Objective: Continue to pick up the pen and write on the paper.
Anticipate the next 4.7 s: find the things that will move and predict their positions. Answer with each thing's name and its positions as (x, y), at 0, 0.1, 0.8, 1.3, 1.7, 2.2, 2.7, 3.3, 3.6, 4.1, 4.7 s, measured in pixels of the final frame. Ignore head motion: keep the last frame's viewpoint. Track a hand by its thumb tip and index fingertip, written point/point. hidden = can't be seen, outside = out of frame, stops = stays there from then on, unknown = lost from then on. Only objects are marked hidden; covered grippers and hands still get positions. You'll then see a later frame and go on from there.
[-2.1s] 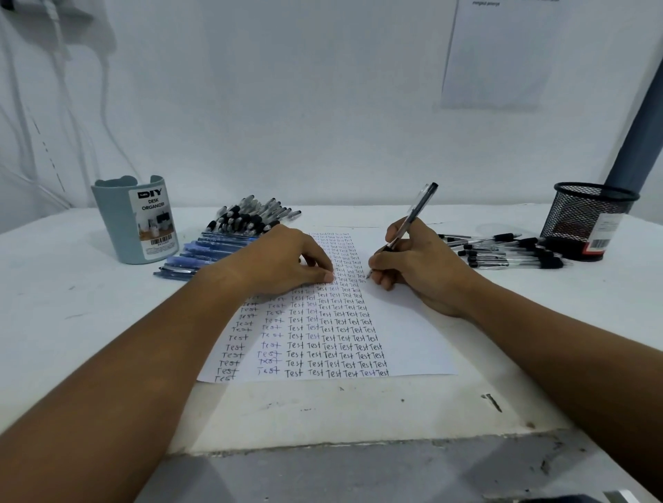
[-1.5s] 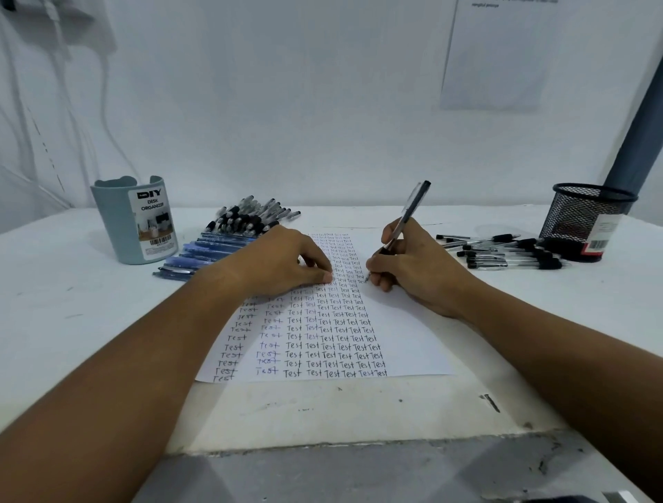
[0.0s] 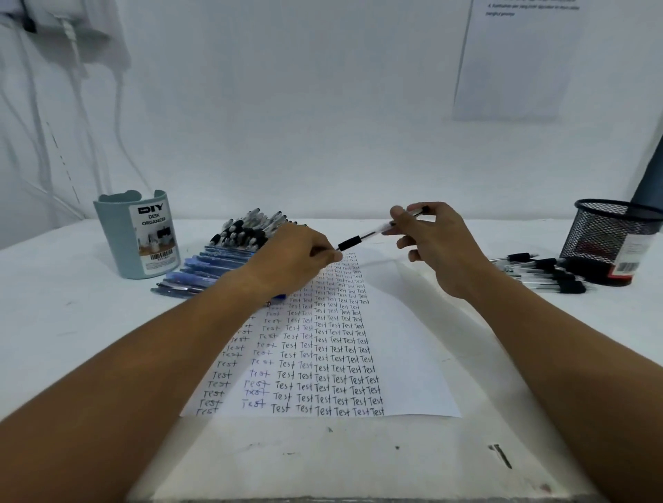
clear pen with black grip: (381, 229) (347, 220) (283, 235) (304, 243) (306, 241) (306, 234) stops
clear pen with black grip: hidden hidden hidden (413, 268) (406, 265) (398, 266) (390, 257) (420, 212) (425, 236) (404, 247) (405, 250)
left hand: (341, 250)/(334, 258) (318, 239)/(314, 251) (264, 232)/(248, 246) (259, 243)/(253, 248) (295, 245)/(281, 243) (293, 239)/(285, 234) (291, 244)/(278, 240) (320, 273)/(325, 252) (328, 289)/(334, 266) (338, 313)/(341, 298) (339, 314)/(340, 303)
right hand: (395, 205)/(409, 208) (402, 220)/(415, 208) (452, 263)/(439, 256) (429, 264)/(414, 259) (420, 259)/(409, 257) (410, 260)/(400, 256) (397, 254)/(382, 246) (408, 206)/(399, 195) (413, 213)/(417, 195) (375, 267)/(386, 255) (372, 287)/(387, 265)

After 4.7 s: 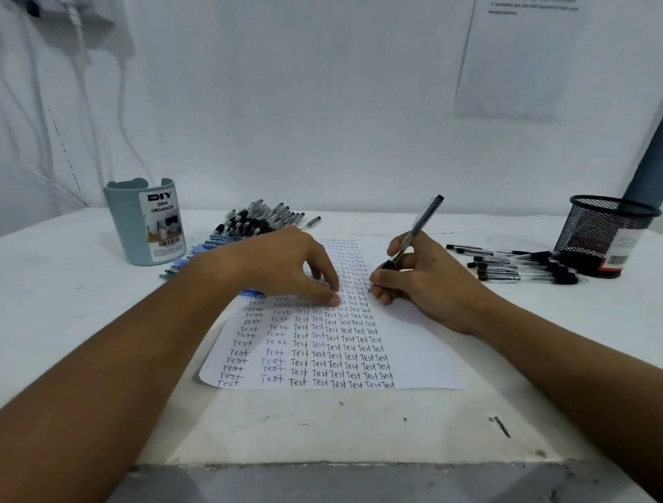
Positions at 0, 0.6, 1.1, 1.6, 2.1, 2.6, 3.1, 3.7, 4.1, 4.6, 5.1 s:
clear pen with black grip: (408, 240) (411, 241) (408, 239) (411, 238) (416, 238) (405, 233) (416, 232) (391, 232) (293, 208) (280, 210) hidden
left hand: (345, 300)/(345, 290) (345, 300)/(345, 289) (344, 300)/(344, 289) (345, 300)/(345, 289) (345, 299)/(343, 289) (334, 266)/(336, 262) (343, 267)/(340, 258) (347, 247)/(343, 251) (275, 213)/(266, 232) (265, 222)/(258, 234) (270, 226)/(259, 233)
right hand: (376, 275)/(391, 254) (379, 276)/(395, 252) (378, 278)/(392, 254) (381, 276)/(395, 253) (384, 273)/(399, 250) (403, 219)/(414, 219) (421, 203)/(424, 217) (399, 208)/(399, 217) (455, 255)/(445, 244) (459, 254)/(449, 247) (464, 255)/(452, 245)

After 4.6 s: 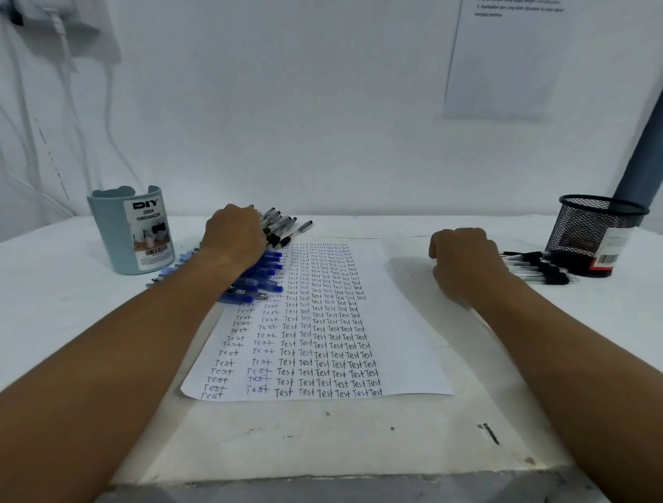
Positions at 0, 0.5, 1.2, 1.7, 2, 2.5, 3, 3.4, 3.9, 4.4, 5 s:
clear pen with black grip: hidden hidden (422, 250) (424, 202) (435, 246) (405, 243) (404, 251) (401, 252) (400, 252) (401, 252) (406, 251)
left hand: (254, 228)/(247, 241) (260, 232)/(248, 239) (323, 260)/(320, 251) (325, 272)/(324, 258) (328, 279)/(328, 268) (332, 294)/(335, 281) (332, 300)/(339, 283) stops
right hand: (450, 257)/(441, 249) (455, 257)/(443, 248) (435, 247)/(424, 244) (426, 202)/(410, 172) (421, 219)/(420, 195) (375, 262)/(398, 236) (372, 287)/(390, 257) (369, 287)/(387, 259) (369, 287)/(386, 261) (372, 290)/(388, 261) (376, 288)/(392, 257)

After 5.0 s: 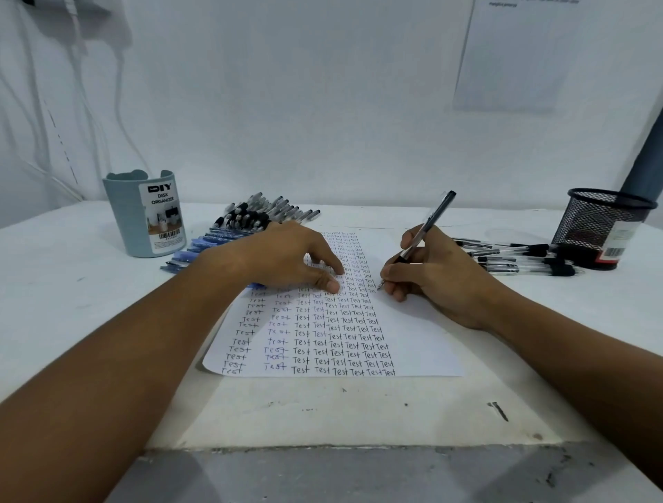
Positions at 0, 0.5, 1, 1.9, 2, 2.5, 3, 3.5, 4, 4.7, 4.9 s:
clear pen with black grip: (417, 239) (416, 238) (415, 217) (405, 236) (403, 234) (395, 233) (299, 208) (275, 205) hidden hidden hidden
clear pen with black grip: hidden hidden hidden hidden hidden hidden hidden (442, 243) (410, 238) (413, 204) (427, 194)
left hand: (346, 286)/(350, 270) (346, 286)/(350, 270) (334, 269)/(336, 262) (340, 267)/(338, 257) (346, 263)/(342, 252) (351, 250)/(347, 249) (286, 204)/(279, 217) (266, 209)/(258, 217) (271, 219)/(259, 222) (329, 245)/(330, 232) (334, 257)/(338, 243)
right hand: (386, 275)/(403, 245) (384, 275)/(400, 248) (407, 208)/(405, 217) (416, 214)/(437, 202) (416, 212)/(437, 204) (406, 208)/(426, 211) (458, 241)/(451, 234) (456, 238)/(451, 231) (421, 231)/(408, 229) (413, 207)/(393, 184) (422, 201)/(410, 174)

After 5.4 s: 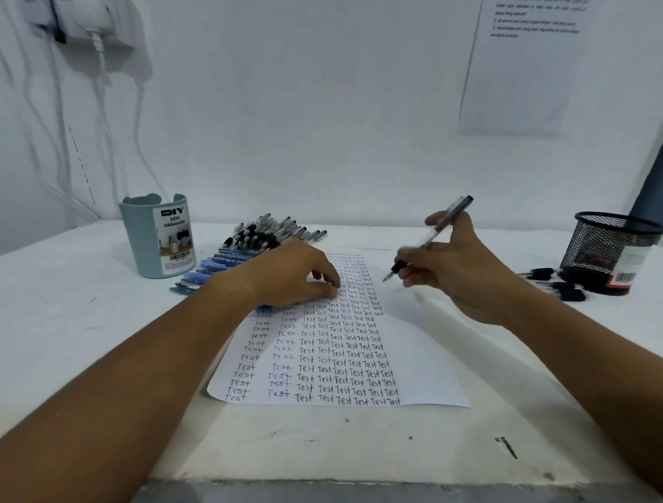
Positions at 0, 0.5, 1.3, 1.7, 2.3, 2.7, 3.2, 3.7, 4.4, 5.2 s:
clear pen with black grip: (427, 239) (419, 266) (419, 268) (419, 264) (424, 264) (422, 266) (423, 241) (410, 245) (397, 253) (289, 230)
left hand: (338, 290)/(343, 286) (350, 298)/(354, 293) (349, 299)/(353, 294) (349, 299)/(353, 294) (350, 300)/(354, 294) (349, 299)/(353, 294) (332, 279)/(339, 275) (335, 275)/(338, 269) (356, 278)/(349, 275) (281, 231)/(271, 248)
right hand: (405, 246)/(426, 227) (388, 302)/(403, 279) (387, 301)/(401, 280) (388, 303)/(401, 282) (392, 302)/(405, 278) (391, 302)/(404, 279) (409, 229)/(406, 249) (410, 223)/(419, 226) (403, 232)/(418, 230) (467, 275)/(463, 271)

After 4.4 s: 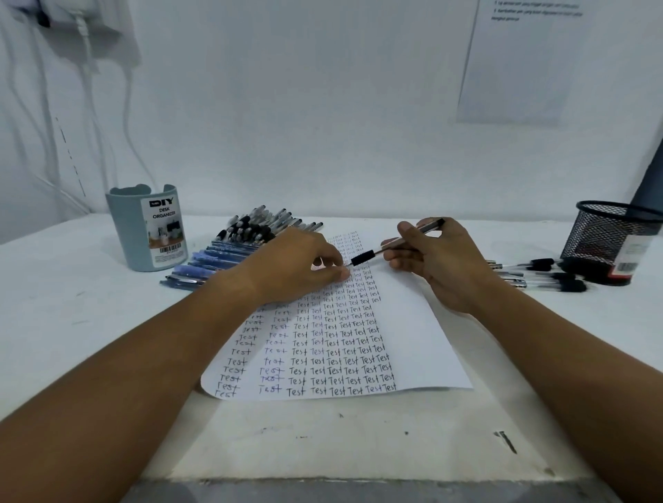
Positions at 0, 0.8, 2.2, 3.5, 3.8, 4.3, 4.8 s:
clear pen with black grip: (394, 244) (283, 221) hidden hidden hidden hidden hidden
clear pen with black grip: hidden hidden (428, 249) (421, 233) (417, 256) stops
left hand: (351, 269)/(345, 267) (275, 223)/(265, 240) (282, 227)/(268, 239) (338, 288)/(339, 283) (348, 293)/(348, 287) stops
right hand: (400, 222)/(415, 220) (466, 266)/(461, 262) (441, 247)/(428, 242) (390, 256)/(405, 229) (383, 294)/(396, 266) (384, 302)/(397, 278) (382, 302)/(395, 279)

